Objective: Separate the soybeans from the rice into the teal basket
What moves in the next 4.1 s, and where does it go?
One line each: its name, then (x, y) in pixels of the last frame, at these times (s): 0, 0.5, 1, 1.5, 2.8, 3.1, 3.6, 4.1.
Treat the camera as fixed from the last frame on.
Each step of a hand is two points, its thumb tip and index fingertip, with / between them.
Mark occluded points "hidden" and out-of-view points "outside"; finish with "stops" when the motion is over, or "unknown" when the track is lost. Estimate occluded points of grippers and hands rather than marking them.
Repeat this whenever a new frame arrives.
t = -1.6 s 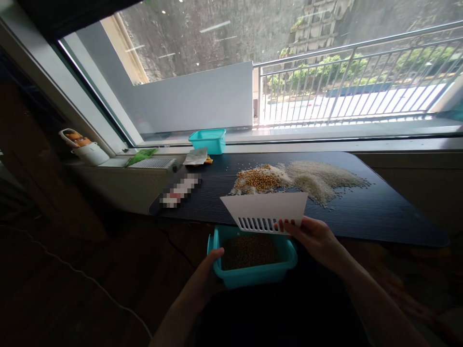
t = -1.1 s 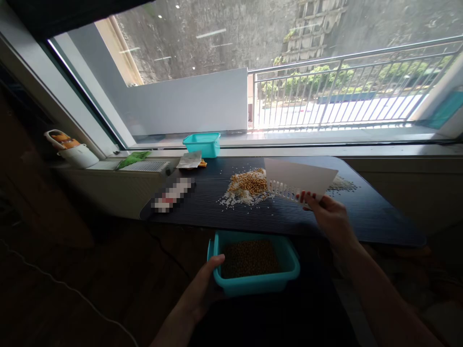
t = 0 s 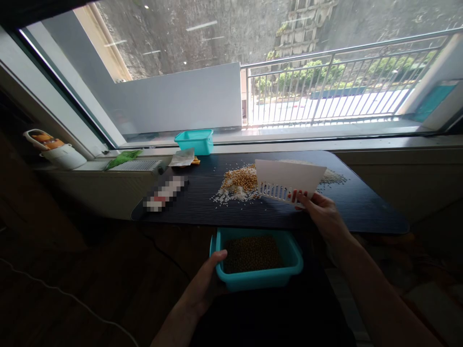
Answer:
white slotted plastic scraper: (289, 180) (281, 179) (278, 178) (278, 183) (271, 173) (273, 178) (273, 185) (274, 188)
right hand: (296, 192)/(293, 193) (290, 189)/(287, 192) (287, 188)/(285, 191) (289, 194)/(286, 195) (279, 182)/(278, 186) (278, 189)/(277, 191) (278, 196)/(277, 199) (279, 199)/(279, 202)

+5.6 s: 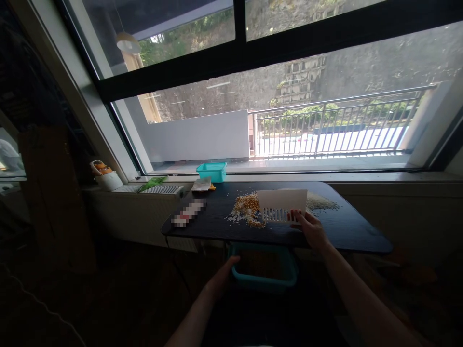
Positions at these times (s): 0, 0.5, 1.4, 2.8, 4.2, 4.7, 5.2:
white slotted plastic scraper: (281, 204) (283, 203) (282, 204) (268, 206) (250, 211) (255, 213) (266, 215)
teal basket with soybeans: (263, 268) (265, 261) (253, 276) (241, 274) (238, 270) (241, 271) (244, 271)
left hand: (239, 255)/(245, 257) (240, 244)/(246, 247) (224, 264)/(229, 267) (212, 263)/(218, 268) (209, 262)/(218, 264) (211, 263)/(220, 266) (213, 263)/(221, 265)
right hand: (292, 209)/(291, 211) (293, 208)/(292, 211) (295, 209)/(293, 211) (275, 210)/(274, 212) (256, 215)/(256, 219) (262, 218)/(262, 220) (273, 221)/(274, 222)

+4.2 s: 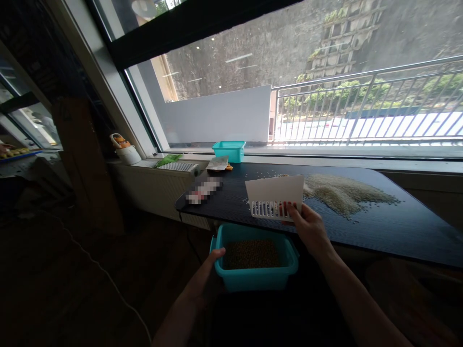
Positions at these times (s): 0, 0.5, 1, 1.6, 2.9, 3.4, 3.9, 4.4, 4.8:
white slotted plastic scraper: (275, 197) (282, 199) (297, 202) (321, 200) (318, 210) (325, 201) (319, 196) (319, 200) (315, 201)
teal basket with soybeans: (255, 258) (258, 259) (261, 260) (270, 269) (274, 270) (278, 269) (279, 268) (276, 265) (275, 263)
left hand: (224, 245)/(233, 248) (226, 247)/(235, 250) (228, 248)/(235, 249) (238, 252)/(242, 255) (241, 251)/(244, 252) (246, 250)/(251, 252) (245, 248)/(250, 251) stops
right hand: (283, 202)/(282, 206) (292, 206)/(289, 208) (308, 211)/(305, 211) (330, 209)/(326, 212) (337, 218)/(331, 220) (333, 207)/(333, 212) (326, 201)/(325, 206) (330, 206)/(329, 208) (324, 208)/(323, 209)

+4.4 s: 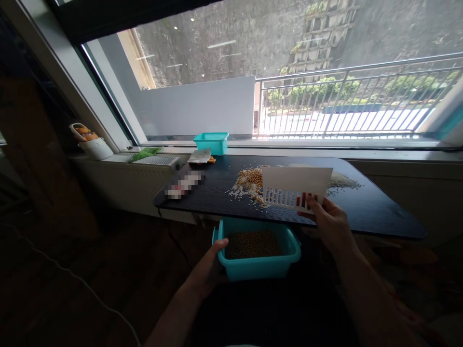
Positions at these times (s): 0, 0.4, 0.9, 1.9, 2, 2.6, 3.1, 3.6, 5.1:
white slotted plastic scraper: (295, 187) (292, 188) (290, 188) (281, 189) (278, 192) (298, 199) (265, 206) (304, 189) (331, 182)
left hand: (227, 237)/(232, 237) (227, 237)/(232, 238) (227, 237)/(232, 237) (225, 236)/(230, 238) (226, 237)/(231, 238) (225, 236)/(231, 237) (226, 237)/(230, 237) (225, 236)/(230, 239) (236, 236)/(241, 238)
right hand: (304, 192)/(304, 195) (299, 194)/(299, 196) (297, 195)/(298, 196) (291, 197)/(290, 199) (289, 197)/(287, 201) (298, 214)/(296, 215) (270, 221)/(266, 223) (305, 206)/(302, 209) (334, 199)/(330, 203)

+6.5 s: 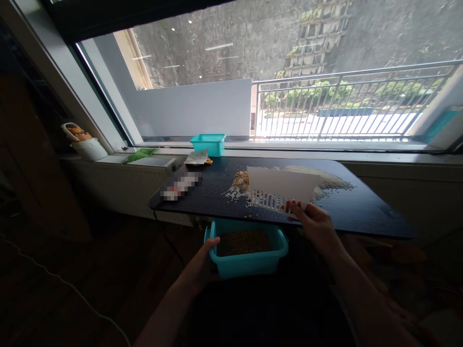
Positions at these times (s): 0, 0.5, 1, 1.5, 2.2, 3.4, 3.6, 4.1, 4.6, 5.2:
white slotted plastic scraper: (281, 189) (280, 198) (280, 179) (273, 181) (269, 181) (268, 184) (269, 182) (263, 190) (231, 186) (277, 180)
teal basket with soybeans: (247, 249) (247, 249) (272, 249) (263, 246) (259, 247) (258, 248) (257, 248) (248, 248) (232, 245) (238, 247)
left hand: (218, 236)/(226, 238) (218, 237)/(224, 239) (243, 235)/(250, 237) (236, 234)/(240, 234) (233, 234)/(239, 237) (230, 234)/(238, 238) (230, 234)/(237, 238) (220, 236)/(228, 238) (205, 237)/(215, 239) (209, 238)/(217, 241)
right hand: (290, 203)/(286, 205) (292, 212)/(289, 213) (288, 192)/(285, 196) (282, 189)/(279, 194) (280, 192)/(277, 197) (279, 193)/(276, 199) (278, 193)/(275, 197) (275, 200)/(272, 206) (240, 197)/(241, 205) (283, 196)/(281, 197)

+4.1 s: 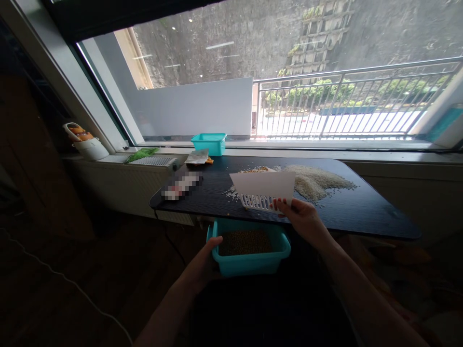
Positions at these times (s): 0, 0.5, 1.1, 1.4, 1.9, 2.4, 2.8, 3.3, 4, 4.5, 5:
white slotted plastic scraper: (264, 190) (232, 186) (278, 180) (283, 181) (275, 187) (271, 186) (268, 188) (254, 199) (286, 188) (289, 179) (296, 180)
teal basket with soybeans: (249, 248) (233, 245) (239, 247) (250, 249) (250, 249) (250, 250) (249, 250) (246, 250) (253, 253) stops
left hand: (221, 236)/(229, 238) (206, 237)/(216, 239) (210, 238)/(218, 241) (219, 238)/(225, 239) (219, 238)/(225, 239) (220, 239)/(226, 239) (220, 239)/(225, 238) (217, 239)/(223, 240) (223, 240)/(228, 241) stops
right hand: (276, 200)/(273, 206) (241, 197)/(242, 205) (285, 196)/(282, 197) (291, 195)/(287, 198) (285, 199)/(281, 202) (281, 198)/(278, 203) (278, 199)/(275, 205) (269, 211)/(264, 214) (293, 199)/(289, 203) (294, 191)/(292, 195) (302, 191)/(299, 195)

